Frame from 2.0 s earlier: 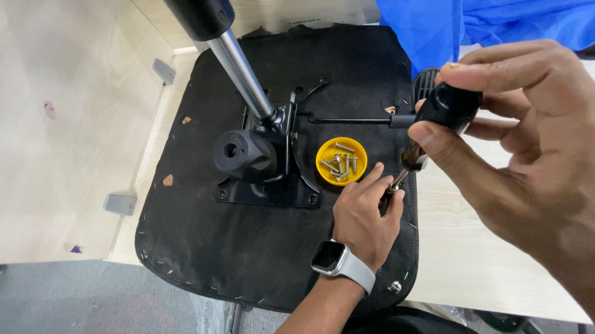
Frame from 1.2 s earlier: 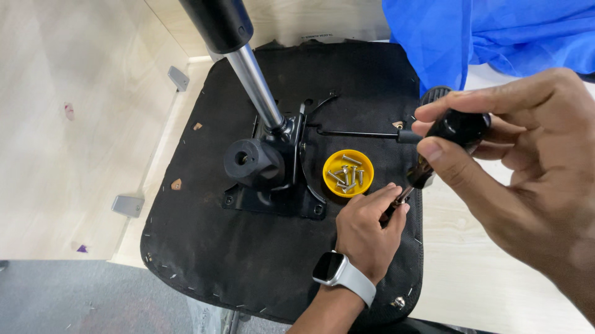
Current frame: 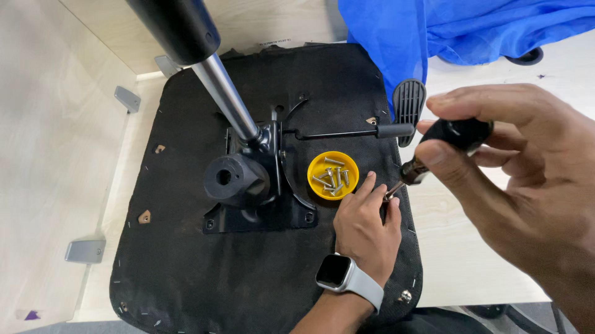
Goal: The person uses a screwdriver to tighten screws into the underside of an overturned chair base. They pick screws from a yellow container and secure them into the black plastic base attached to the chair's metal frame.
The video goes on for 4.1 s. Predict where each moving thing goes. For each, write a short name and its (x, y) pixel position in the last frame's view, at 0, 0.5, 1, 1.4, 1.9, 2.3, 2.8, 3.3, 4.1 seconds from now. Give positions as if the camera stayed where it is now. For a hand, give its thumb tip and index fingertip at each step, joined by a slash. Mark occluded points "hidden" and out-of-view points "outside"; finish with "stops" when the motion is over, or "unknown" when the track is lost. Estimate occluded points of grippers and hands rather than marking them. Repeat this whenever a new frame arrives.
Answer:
black-handled screwdriver: (435, 153) (428, 147) (424, 143) (432, 139) (428, 139) (428, 138) (418, 144) (425, 140) (420, 142)
silver screw: (386, 199) (390, 193) stops
right hand: (428, 147)/(444, 104) (411, 158)/(413, 110) (443, 145)/(410, 106) (450, 138)/(418, 92) (420, 146)/(417, 104) (409, 146)/(425, 112) (424, 155)/(417, 124) (444, 137)/(428, 109) (424, 154)/(413, 128)

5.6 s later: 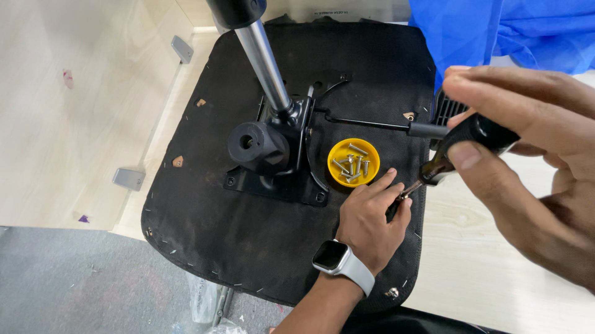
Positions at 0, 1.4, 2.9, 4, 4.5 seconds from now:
black-handled screwdriver: (455, 149) (456, 140) (448, 149) (443, 153) (454, 146)
right hand: (456, 150)/(454, 90) (484, 133)/(468, 78) (447, 144)/(454, 114) (469, 147)/(455, 107) (443, 145)/(485, 92)

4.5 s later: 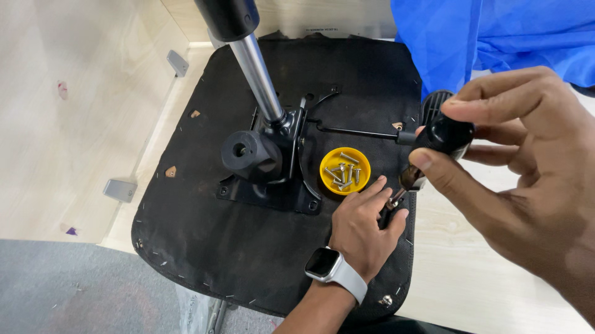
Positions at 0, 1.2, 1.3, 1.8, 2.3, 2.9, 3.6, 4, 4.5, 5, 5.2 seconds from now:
left hand: (404, 213)/(386, 190) (400, 208)/(390, 192) (398, 206)/(390, 192) (395, 206)/(385, 194) (393, 204)/(384, 192) (393, 205)/(385, 196) (396, 204)/(387, 193) (397, 202)/(386, 197) (394, 201)/(386, 195) (401, 200)/(387, 194) (400, 199)/(387, 194)
right hand: (422, 151)/(456, 102) (434, 146)/(430, 106) (435, 147)/(439, 109) (424, 156)/(462, 116) (442, 161)/(427, 122) (422, 160)/(445, 133) (423, 156)/(426, 120) (418, 150)/(456, 116) (442, 151)/(423, 101) (413, 160)/(429, 119) (431, 163)/(425, 111)

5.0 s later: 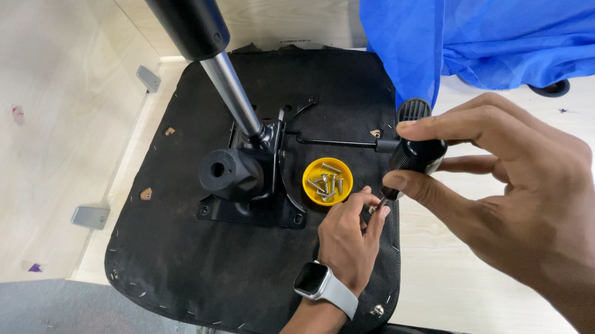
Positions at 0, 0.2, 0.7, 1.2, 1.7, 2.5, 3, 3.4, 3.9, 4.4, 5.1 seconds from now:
black-handled screwdriver: (408, 163) (403, 165) (406, 165) (398, 167) (404, 169) (392, 170) (400, 163) (401, 164) (401, 167) (401, 171) (413, 167)
left hand: (387, 208)/(373, 203) (386, 207)/(373, 203) (393, 209)/(372, 205) (389, 208)/(372, 204) (384, 207)/(375, 201) (387, 207)/(371, 205) (388, 209)/(374, 201) (389, 207)/(376, 194) (392, 217)/(366, 193) stops
right hand: (397, 173)/(409, 133) (415, 176)/(405, 126) (396, 174)/(407, 134) (406, 181)/(403, 137) (421, 175)/(418, 146) (408, 185)/(407, 152) (390, 170)/(417, 144) (418, 176)/(406, 131) (391, 180)/(400, 140) (411, 179)/(414, 152) (407, 175)/(427, 138)

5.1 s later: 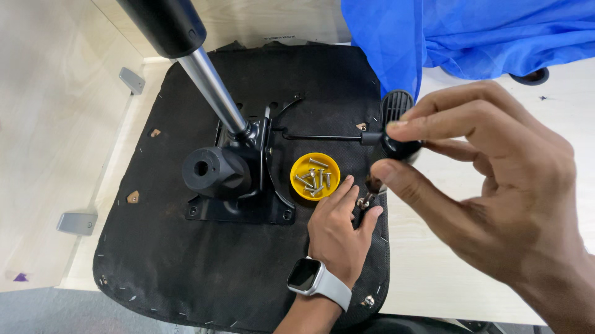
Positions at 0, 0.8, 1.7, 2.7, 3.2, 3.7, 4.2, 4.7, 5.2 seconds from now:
left hand: (380, 210)/(353, 187) (380, 211)/(353, 187) (370, 205)/(356, 190) stops
right hand: (385, 166)/(402, 129) (385, 160)/(416, 137) (404, 165)/(383, 123) (380, 167)/(390, 134) (372, 181)/(371, 137) (399, 167)/(390, 120) (404, 171)/(386, 125) (390, 162)/(407, 131) (398, 164)/(407, 139)

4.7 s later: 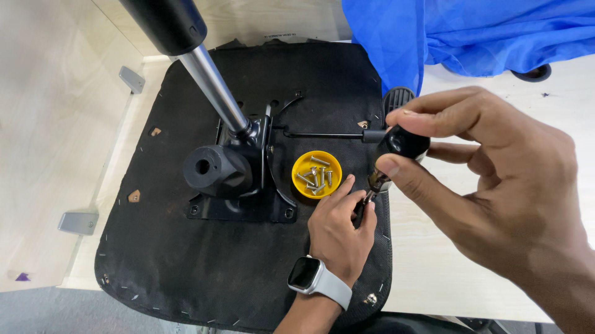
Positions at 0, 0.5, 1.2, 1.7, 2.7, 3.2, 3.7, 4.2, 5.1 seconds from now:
black-handled screwdriver: (395, 156) (392, 156) (383, 156) (384, 165) (395, 152) (400, 154) (386, 153) (383, 156) (389, 157)
right hand: (392, 160)/(409, 128) (400, 161)/(409, 136) (398, 163)/(403, 135) (405, 174)/(414, 146) (402, 150)/(403, 111) (395, 156)/(411, 130) (391, 163)/(400, 134) (393, 166)/(402, 142) (405, 164)/(394, 129)

